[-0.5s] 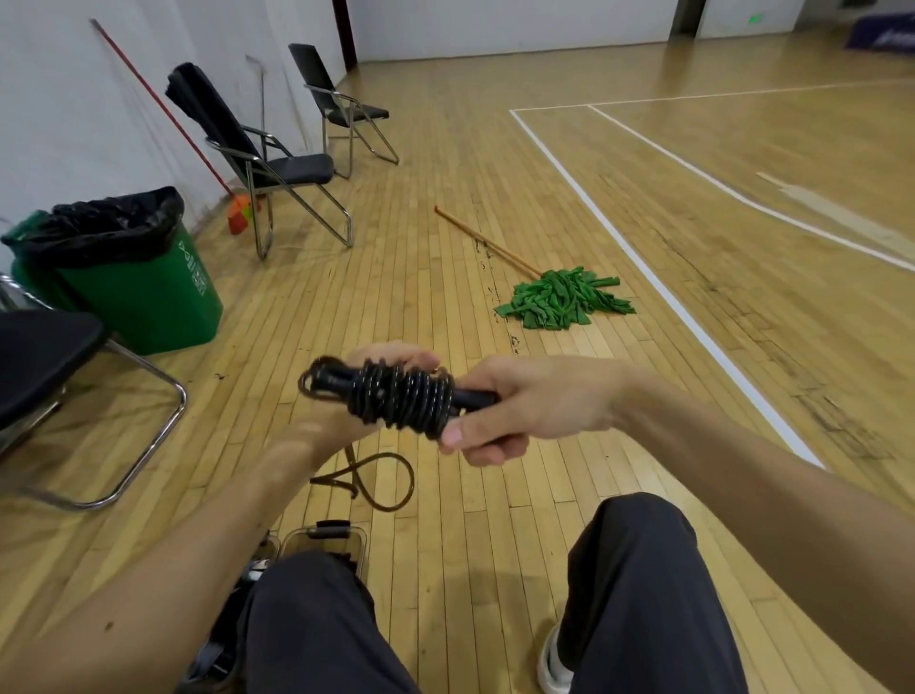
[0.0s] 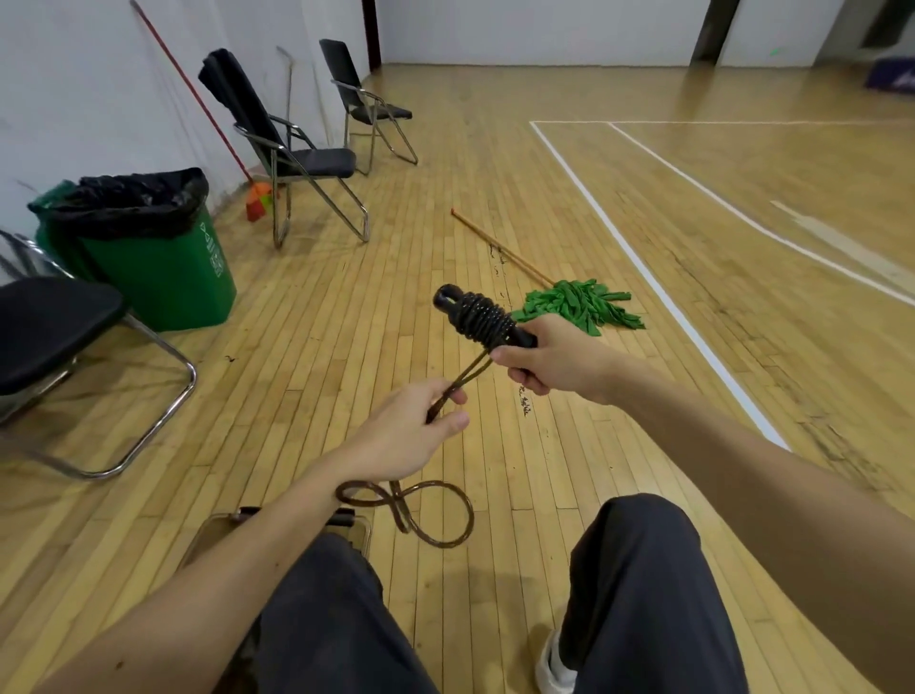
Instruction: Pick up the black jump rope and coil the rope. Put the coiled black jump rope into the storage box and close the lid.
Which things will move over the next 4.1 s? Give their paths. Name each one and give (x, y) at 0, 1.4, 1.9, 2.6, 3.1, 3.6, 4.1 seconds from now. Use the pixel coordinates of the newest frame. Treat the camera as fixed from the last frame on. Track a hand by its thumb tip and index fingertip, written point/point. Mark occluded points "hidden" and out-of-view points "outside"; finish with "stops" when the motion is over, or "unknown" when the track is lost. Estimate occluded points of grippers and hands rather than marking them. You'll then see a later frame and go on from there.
black jump rope: (482, 321) (123, 452) (217, 517) (193, 570) (219, 602) (210, 621) hidden
left hand: (470, 409)/(470, 395) (146, 546)/(168, 518) (182, 498)/(153, 526) (154, 538)/(207, 536) (206, 590)/(219, 610) (196, 643)/(191, 651) (115, 672)/(111, 666)
right hand: (494, 357)/(502, 368) (155, 476)/(171, 483) (252, 532)/(276, 512) (178, 565)/(191, 574) (213, 608)/(227, 595) (207, 637)/(198, 619) (140, 692)/(118, 665)

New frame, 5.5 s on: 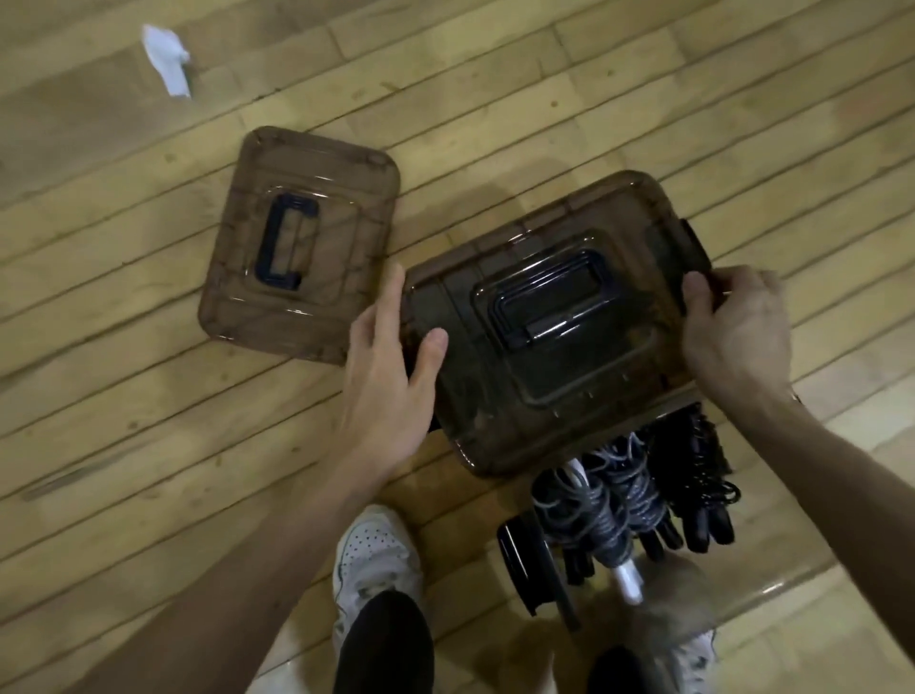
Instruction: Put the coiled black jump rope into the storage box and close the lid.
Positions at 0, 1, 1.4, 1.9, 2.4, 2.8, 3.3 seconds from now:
translucent brown box lid with handle: (552, 318) (564, 292) stops
translucent brown box lid with handle: (299, 243) (301, 243) (311, 244) outside (788, 553) (694, 494) (650, 485)
left hand: (443, 327)/(400, 258) (279, 295)/(238, 315) (265, 318)/(208, 322) outside (718, 613)/(677, 535) (591, 506)/(560, 452) (592, 538)/(505, 496)
right hand: (692, 276)/(707, 283) (525, 271)/(527, 221) (330, 370)/(309, 314) (171, 446)/(269, 92) outside/(792, 682) (631, 670)/(650, 576) (814, 462)/(855, 421)

